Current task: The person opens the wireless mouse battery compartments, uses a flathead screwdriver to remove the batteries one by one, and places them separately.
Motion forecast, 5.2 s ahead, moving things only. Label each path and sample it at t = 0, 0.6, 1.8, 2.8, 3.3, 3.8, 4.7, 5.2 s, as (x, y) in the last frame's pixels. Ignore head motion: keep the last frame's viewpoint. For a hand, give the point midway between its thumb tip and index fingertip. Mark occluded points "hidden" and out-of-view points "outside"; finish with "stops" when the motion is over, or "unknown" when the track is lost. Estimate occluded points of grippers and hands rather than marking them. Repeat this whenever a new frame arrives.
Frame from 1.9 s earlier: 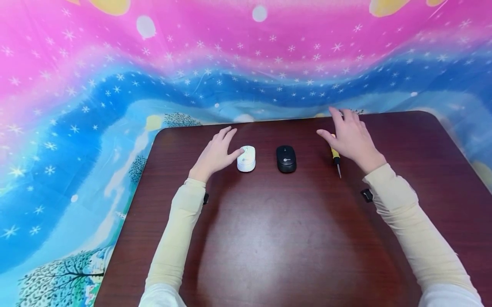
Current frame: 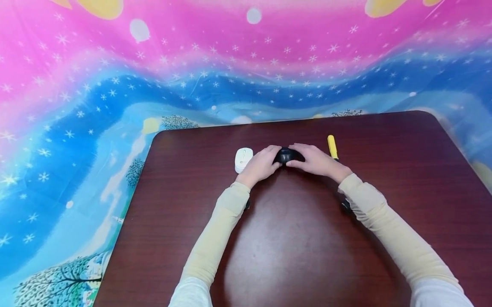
black battery cover: hidden hidden (293, 141) (307, 158) stops
left hand: (285, 154) (286, 141) (288, 144) (284, 147) stops
right hand: (290, 155) (290, 143) (293, 140) (312, 156) (313, 157) (323, 148) (335, 152) (336, 145)

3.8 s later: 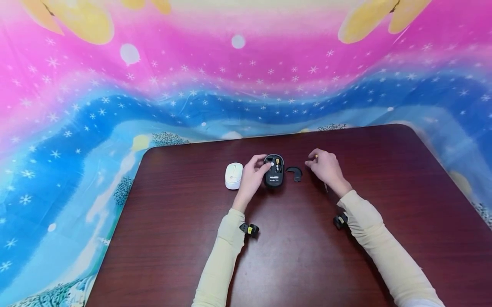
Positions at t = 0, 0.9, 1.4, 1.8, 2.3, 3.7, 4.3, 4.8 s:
yellow-handled screwdriver: (320, 165) (320, 168) (319, 163) (317, 146) (306, 144) (307, 142) (313, 142) (321, 146)
right hand: (311, 160) (322, 164) (322, 157) (318, 142) (311, 140) (303, 141) (315, 138) (322, 140)

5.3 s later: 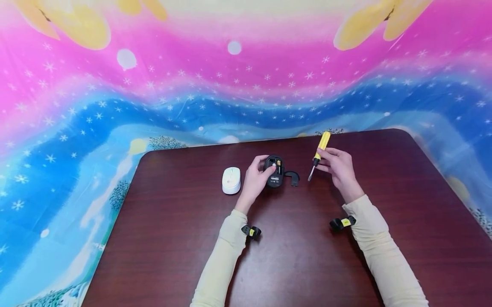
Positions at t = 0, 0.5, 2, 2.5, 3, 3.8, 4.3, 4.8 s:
yellow-handled screwdriver: (319, 154) (322, 160) (316, 171) (315, 173) (313, 168) stops
right hand: (322, 150) (327, 154) (323, 166) (322, 165) (317, 153) (289, 158) (286, 160) (286, 164)

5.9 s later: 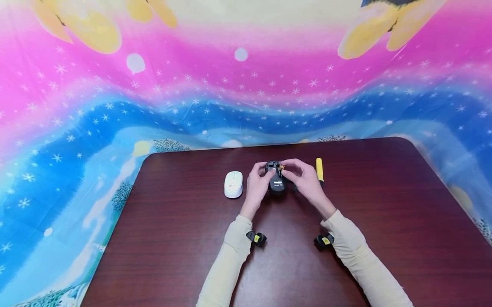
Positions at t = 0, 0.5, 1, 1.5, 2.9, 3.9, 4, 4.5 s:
black wireless mouse: (276, 177) (278, 177) (276, 178) (276, 178) (277, 185) stops
black and gold battery: (281, 171) (289, 168) (295, 176) (297, 176) (295, 186) stops
left hand: (274, 166) (278, 166) (276, 166) (277, 167) (276, 174) (273, 176) (272, 175) (262, 168)
right hand: (284, 167) (292, 161) (298, 168) (300, 167) (298, 180) (296, 183) (296, 181) (291, 170)

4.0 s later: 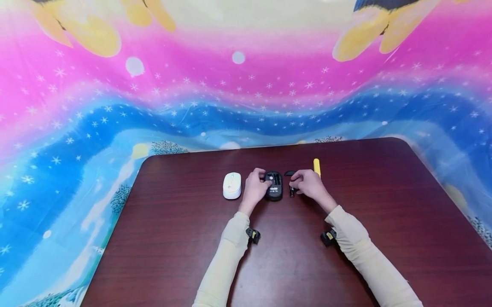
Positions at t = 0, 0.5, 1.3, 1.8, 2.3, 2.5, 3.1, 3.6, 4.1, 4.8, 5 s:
left hand: (270, 176) (260, 169) (233, 176) (226, 181) (225, 184) (227, 184) (229, 189) (232, 187) (232, 187) (232, 184) (232, 181)
right hand: (294, 182) (289, 170) (264, 160) (243, 163) (235, 176) (233, 180) (232, 187) (235, 187) (236, 189) (231, 186) (231, 179)

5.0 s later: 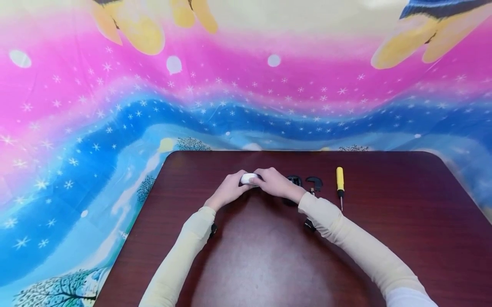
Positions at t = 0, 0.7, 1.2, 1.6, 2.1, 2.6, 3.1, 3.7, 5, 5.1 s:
white wireless mouse: (249, 179) (259, 178) (262, 178) (260, 182) (256, 181) (252, 178) (252, 178) (253, 178) (262, 177) (262, 177)
white battery cover: hidden (260, 168) (262, 168) (263, 162) (268, 167) (266, 185) (265, 188) (268, 191) stops
left hand: (254, 182) (258, 171) (261, 171) (260, 174) (255, 173) (251, 171) (252, 170) (253, 170) (262, 169) (262, 169)
right hand: (253, 180) (262, 168) (265, 169) (269, 165) (273, 167) (267, 183) (268, 186) (290, 166) (343, 178) (341, 179)

